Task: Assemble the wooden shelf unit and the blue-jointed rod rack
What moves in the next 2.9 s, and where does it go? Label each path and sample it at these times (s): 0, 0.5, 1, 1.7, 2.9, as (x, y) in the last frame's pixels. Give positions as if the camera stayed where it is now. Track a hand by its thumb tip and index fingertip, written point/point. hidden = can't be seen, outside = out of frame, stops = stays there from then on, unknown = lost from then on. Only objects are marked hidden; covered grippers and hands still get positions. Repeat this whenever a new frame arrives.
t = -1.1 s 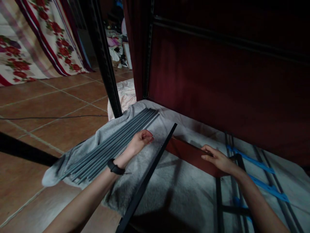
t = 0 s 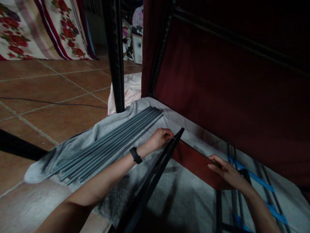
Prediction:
left hand: (171, 138)/(173, 141) (176, 137)/(175, 138) (179, 138)/(176, 139) (180, 139)/(177, 137) (182, 138)/(178, 141)

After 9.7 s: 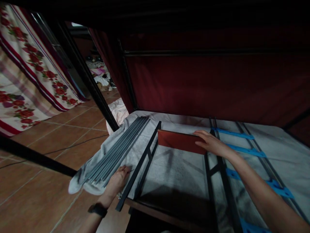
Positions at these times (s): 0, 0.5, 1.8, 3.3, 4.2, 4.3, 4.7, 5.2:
small metal screw: hidden hidden (227, 156) (217, 138) hidden hidden hidden hidden
left hand: (128, 173)/(131, 176) (144, 141)/(140, 140) (208, 141)/(214, 134) (211, 140)/(211, 139) stops
right hand: (196, 142)/(192, 135) (240, 164)/(232, 159) (227, 157)/(225, 157) (221, 142)/(215, 140) (218, 141)/(212, 138) (218, 141)/(213, 137) stops

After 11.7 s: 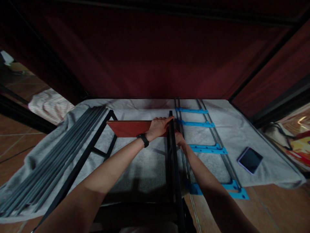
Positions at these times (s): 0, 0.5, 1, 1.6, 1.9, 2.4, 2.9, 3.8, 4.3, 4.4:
left hand: (168, 125)/(173, 117) (169, 125)/(173, 117) (168, 125)/(173, 117) (168, 125)/(173, 117) (169, 124)/(173, 117) (168, 125)/(173, 117) (168, 125)/(173, 117) (167, 124)/(169, 122) stops

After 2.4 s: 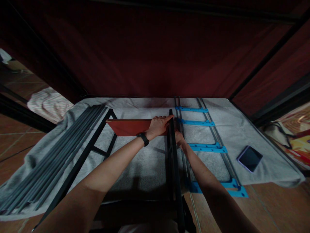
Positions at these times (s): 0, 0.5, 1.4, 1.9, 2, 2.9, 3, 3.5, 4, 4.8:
left hand: (168, 123)/(173, 116) (168, 123)/(173, 116) (167, 123)/(169, 121) stops

